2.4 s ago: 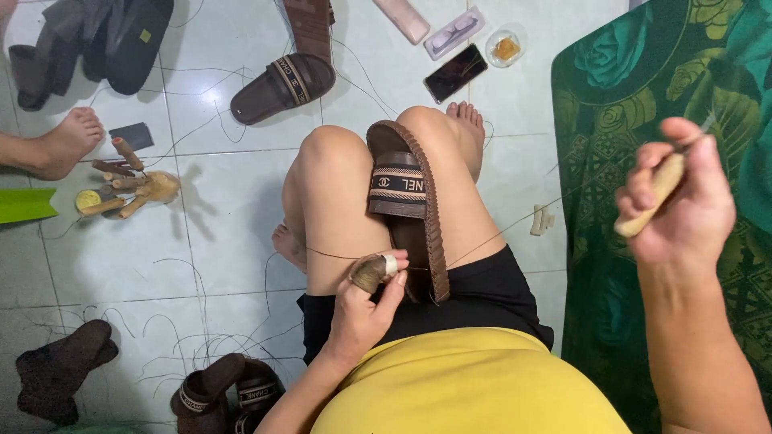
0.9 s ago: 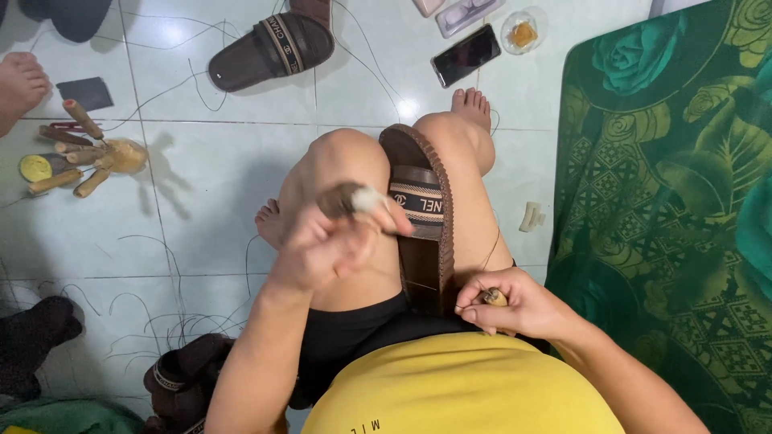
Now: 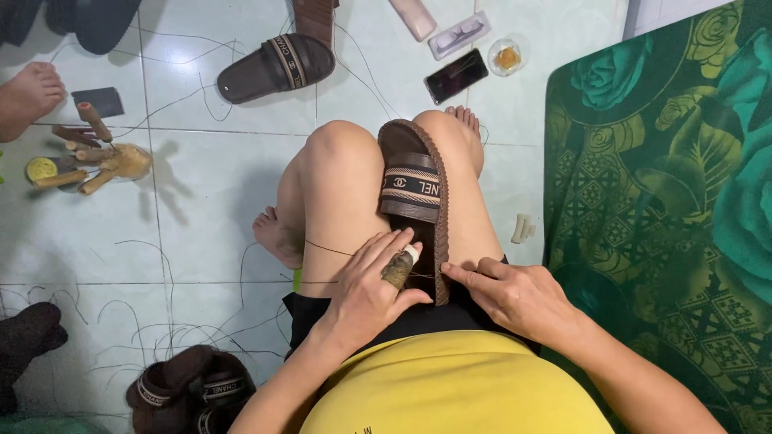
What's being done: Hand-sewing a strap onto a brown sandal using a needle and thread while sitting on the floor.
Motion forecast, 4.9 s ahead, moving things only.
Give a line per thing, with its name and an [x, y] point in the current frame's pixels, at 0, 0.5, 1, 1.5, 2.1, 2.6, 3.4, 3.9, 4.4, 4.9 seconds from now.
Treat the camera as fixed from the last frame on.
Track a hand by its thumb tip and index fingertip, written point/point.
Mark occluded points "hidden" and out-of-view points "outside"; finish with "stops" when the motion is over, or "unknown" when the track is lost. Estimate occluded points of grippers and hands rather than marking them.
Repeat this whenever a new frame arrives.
wooden-handled sewing awl: [470, 281] [467, 275] [469, 278] [468, 279] [508, 294] [478, 308] [681, 203] [469, 267] [482, 269] [478, 263]
dark sewing thread: [338, 252] [338, 252] [344, 268] [345, 277] [457, 280] [432, 299] [486, 254] [422, 264] [414, 280] [423, 248]
left hand: [436, 297]/[418, 241] [444, 293]/[428, 242] [421, 292]/[399, 298] [424, 271]/[425, 268] [425, 280]/[419, 272] [447, 290]/[423, 314] [409, 277]/[414, 271] [426, 287]/[420, 282] [380, 285]/[363, 289] [403, 160]/[401, 200]
right hand: [472, 283]/[447, 270] [483, 289]/[449, 266] [460, 279]/[444, 272] [465, 281]/[445, 273] [502, 310]/[483, 275] [452, 313]/[448, 307] [727, 167]/[710, 144] [450, 267]/[451, 263] [456, 283]/[452, 286] [453, 282]/[446, 279]

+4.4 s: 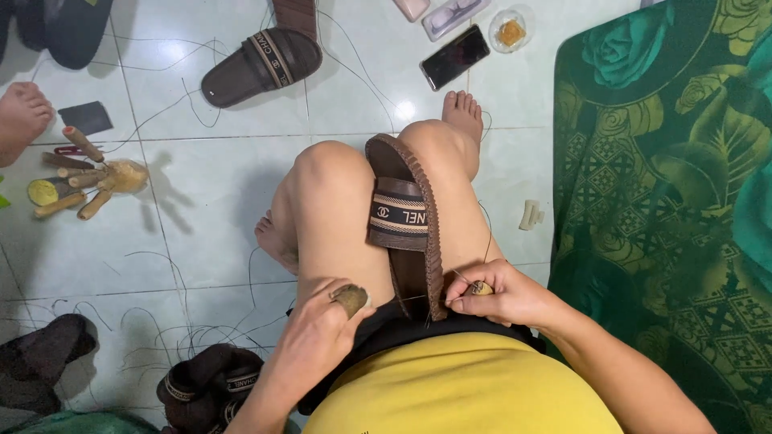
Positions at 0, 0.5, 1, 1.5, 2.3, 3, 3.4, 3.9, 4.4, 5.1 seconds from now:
wooden-handled sewing awl: [479, 288] [474, 285] [476, 292] [471, 306] [468, 301] [460, 290] [462, 299] [463, 302] [509, 315] [469, 320]
dark sewing thread: [410, 299] [415, 276] [413, 285] [348, 277] [328, 273] [328, 273] [332, 291] [342, 292] [447, 301] [362, 302]
left hand: [373, 315]/[356, 320] [376, 220]/[379, 254] [361, 199]/[370, 213] [247, 263]/[225, 263] [438, 320]/[419, 263] [441, 306]/[421, 265] [413, 319]/[396, 328] [424, 309]/[424, 301] [408, 296]/[406, 283] [426, 315]/[414, 326]
right hand: [452, 304]/[449, 306] [448, 306]/[441, 302] [450, 312]/[443, 309] [473, 308]/[448, 289] [470, 303]/[437, 286] [453, 292]/[437, 281] [455, 298]/[441, 292] [462, 301]/[440, 295] [514, 325]/[483, 301] [464, 335]/[452, 315]

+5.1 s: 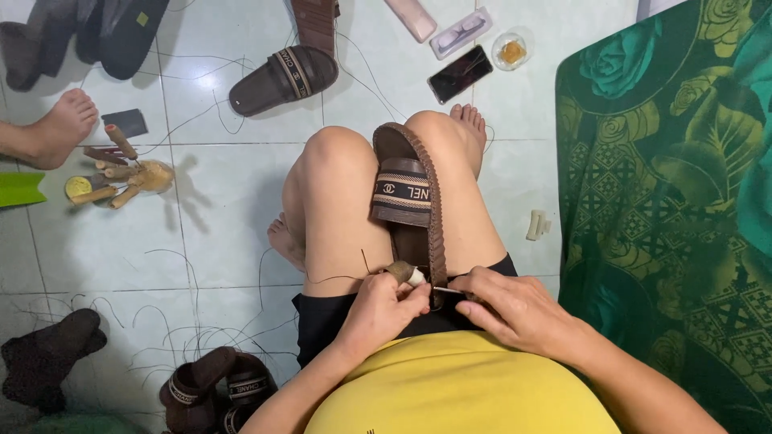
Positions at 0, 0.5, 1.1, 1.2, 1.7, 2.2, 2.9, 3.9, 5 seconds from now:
wooden-handled sewing awl: [468, 293] [624, 223] [471, 268] [467, 260] [469, 258] [489, 264] [464, 272] [459, 274] [490, 285]
dark sewing thread: [364, 272] [476, 252] [430, 284] [424, 275] [427, 236] [465, 245] [332, 245] [331, 257] [363, 262]
left hand: [426, 289]/[414, 299] [394, 275]/[402, 264] [423, 315]/[394, 313] [394, 320]/[393, 326] [410, 100]/[414, 145] [441, 280]/[436, 296] [434, 291]/[416, 239] [412, 297]/[409, 295] [416, 281]/[414, 278]
right hand: [462, 307]/[451, 289] [658, 176]/[632, 168] [448, 274]/[450, 265] [443, 268]/[449, 273] [442, 275]/[441, 274] [482, 273]/[463, 262] [468, 276]/[439, 262] [452, 273]/[439, 268] [495, 291]/[478, 279]

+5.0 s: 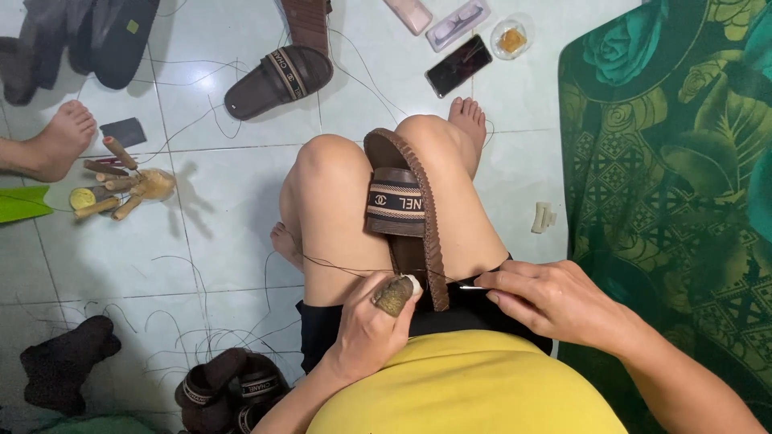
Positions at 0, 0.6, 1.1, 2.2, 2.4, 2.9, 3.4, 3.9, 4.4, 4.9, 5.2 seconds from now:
brown slide sandal with logo strap: [404, 217] [407, 220] [409, 218] [386, 223] [386, 222] [383, 224] [377, 222] stops
wooden-handled sewing awl: [492, 291] [502, 294] [592, 245] [438, 286] [432, 280] [436, 277] [424, 278] [414, 275] [419, 277] [431, 277] [420, 275]
dark sewing thread: [362, 271] [451, 288] [379, 257] [326, 278] [326, 277] [327, 284] [315, 288] [305, 286] [316, 287] stops
left hand: [416, 289]/[414, 287] [424, 287]/[420, 268] [335, 281]/[342, 272] [407, 300]/[377, 308] [406, 301]/[377, 307] [418, 309]/[389, 297] [417, 309]/[390, 316] [408, 311]/[385, 321] [415, 316]/[388, 311] [416, 316]/[385, 319] [416, 309]/[392, 312]
right hand: [497, 297]/[479, 284] [492, 305]/[486, 302] [605, 251]/[598, 239] [441, 294]/[416, 269] [434, 292]/[411, 268] [432, 288]/[408, 263] [415, 285]/[398, 266] [403, 285]/[392, 267] [403, 291]/[392, 268] [419, 287]/[405, 270] [410, 282]/[397, 265]

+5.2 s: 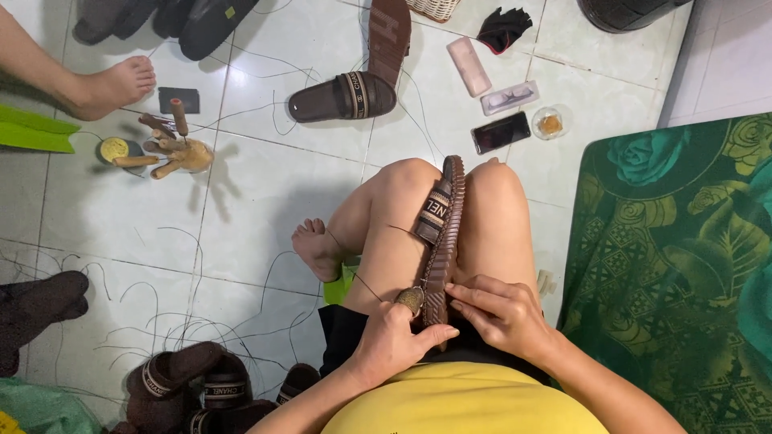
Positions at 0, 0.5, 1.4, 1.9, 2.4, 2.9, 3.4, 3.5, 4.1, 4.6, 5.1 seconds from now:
brown slide sandal with logo strap: [440, 241] [447, 253] [447, 247] [455, 253] [461, 252] [472, 247] [457, 248] [451, 246] [455, 250] stops
wooden-handled sewing awl: [469, 300] [476, 305] [478, 305] [491, 314] [514, 323] [553, 343] [544, 329] [541, 325] [508, 305] [515, 304] [516, 301]
dark sewing thread: [370, 289] [408, 302] [431, 285] [443, 301] [480, 313] [510, 316] [498, 318] [494, 313] [482, 301] [489, 299] [496, 288]
left hand: [458, 331]/[432, 330] [385, 314]/[388, 310] [424, 292]/[421, 288] [434, 310]/[428, 301] [453, 303]/[452, 289] [482, 307]/[486, 292] [488, 308]/[473, 305] [484, 311]/[464, 312] [481, 306]/[479, 301] [486, 308]/[481, 304] [487, 303]/[481, 298]
right hand: [457, 305]/[450, 286] [465, 311]/[461, 291] [468, 308]/[463, 292] [487, 327]/[476, 301] [528, 342]/[499, 318] [556, 351]/[532, 325] [529, 333]/[524, 314] [527, 333]/[523, 313] [479, 303]/[477, 298] [487, 300]/[484, 298] [490, 297]/[488, 299]

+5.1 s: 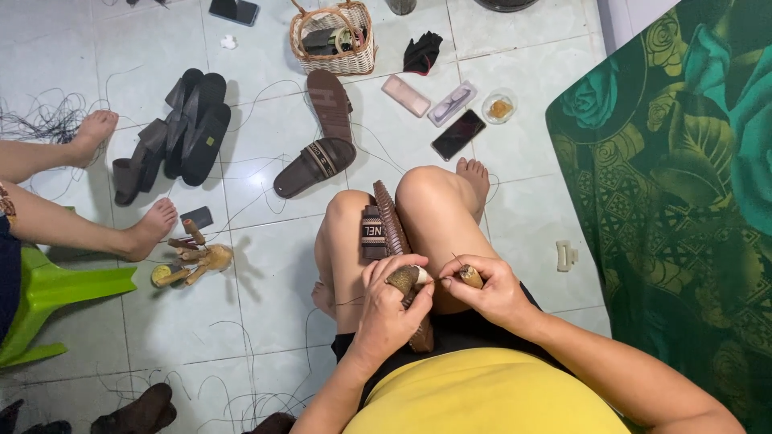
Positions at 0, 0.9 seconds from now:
wooden-handled sewing awl: [468, 276] [480, 243]
right hand: [444, 281]/[443, 283] [466, 251]/[462, 239]

